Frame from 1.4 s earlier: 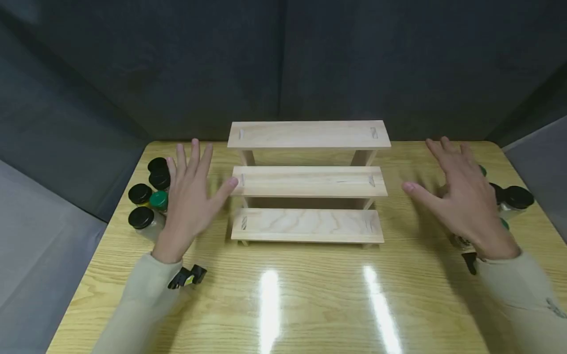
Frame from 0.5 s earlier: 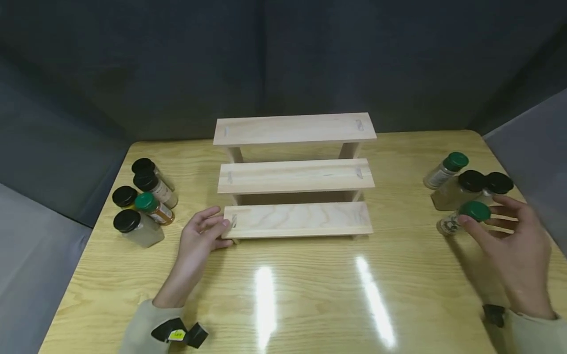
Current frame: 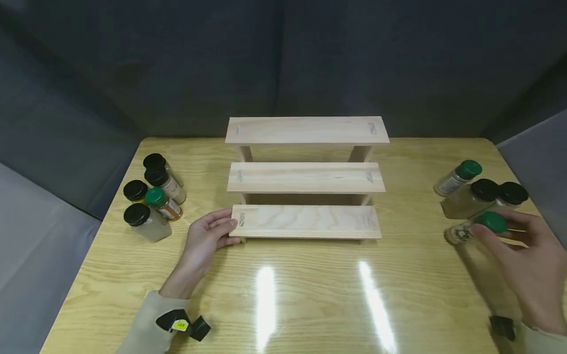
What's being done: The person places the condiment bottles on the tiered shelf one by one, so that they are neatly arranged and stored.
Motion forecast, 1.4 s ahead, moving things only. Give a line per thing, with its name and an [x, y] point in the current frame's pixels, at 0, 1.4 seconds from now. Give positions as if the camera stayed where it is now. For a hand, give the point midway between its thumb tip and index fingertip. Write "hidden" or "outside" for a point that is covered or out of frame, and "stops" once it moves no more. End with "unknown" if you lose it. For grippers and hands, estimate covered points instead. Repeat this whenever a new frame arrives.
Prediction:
green-capped spice bottle with picture label: [476, 228] [325, 108]
right hand: [487, 217] [332, 90]

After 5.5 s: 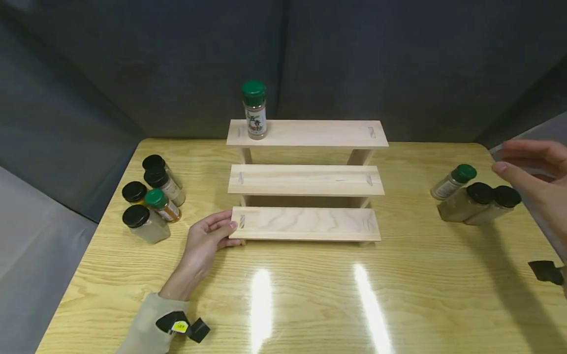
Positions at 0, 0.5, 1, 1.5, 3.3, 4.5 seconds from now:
black-capped jar of pale powder: [494, 206] [494, 206] [494, 206] [496, 206] hidden [348, 109]
right hand: [502, 153] [526, 173] [512, 186] [499, 193] unknown

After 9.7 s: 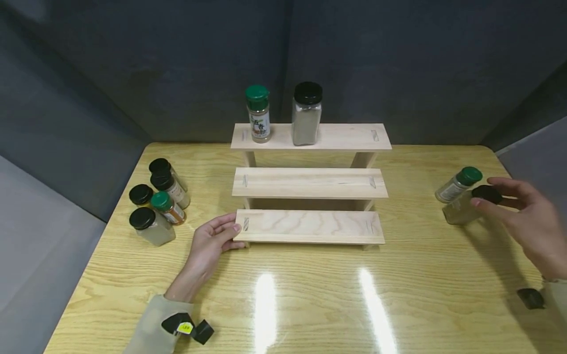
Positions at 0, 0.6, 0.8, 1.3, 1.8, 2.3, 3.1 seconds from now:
black-capped jar of brown powder: [470, 206] [471, 205] [471, 205] [473, 204] [471, 186] [444, 148] [388, 112]
right hand: [481, 189] [478, 195] [478, 195] [485, 189] [486, 171] [459, 133] [402, 99]

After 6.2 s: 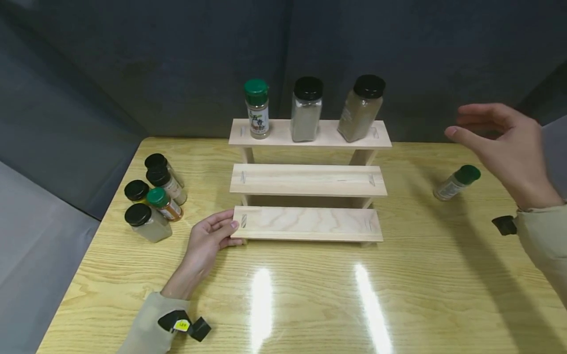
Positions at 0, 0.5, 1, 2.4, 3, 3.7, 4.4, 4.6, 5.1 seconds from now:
green-capped spice bottle with white label: [456, 183] [456, 183] [456, 183] [457, 177] [449, 165] [405, 161] [374, 162] [368, 162] [361, 162]

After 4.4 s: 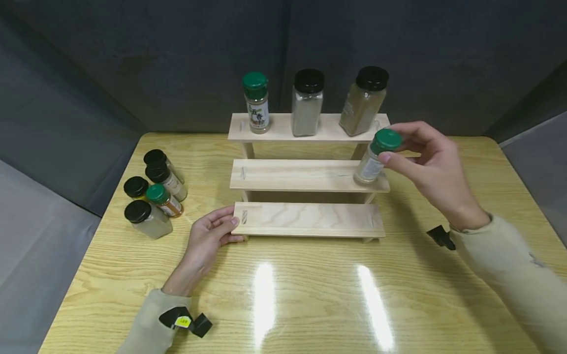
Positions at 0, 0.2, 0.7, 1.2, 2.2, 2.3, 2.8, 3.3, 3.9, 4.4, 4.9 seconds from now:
green-capped spice bottle with white label: [377, 157] [371, 157] [364, 157] stops
left hand: [247, 212] [247, 212] [248, 212] [247, 213] [247, 212] [247, 212] [247, 212] [247, 212] [247, 214] [211, 222] [144, 211]
right hand: [389, 145] [382, 145] [375, 145] [373, 146] [411, 160] [413, 165] [394, 195] [378, 205] stops

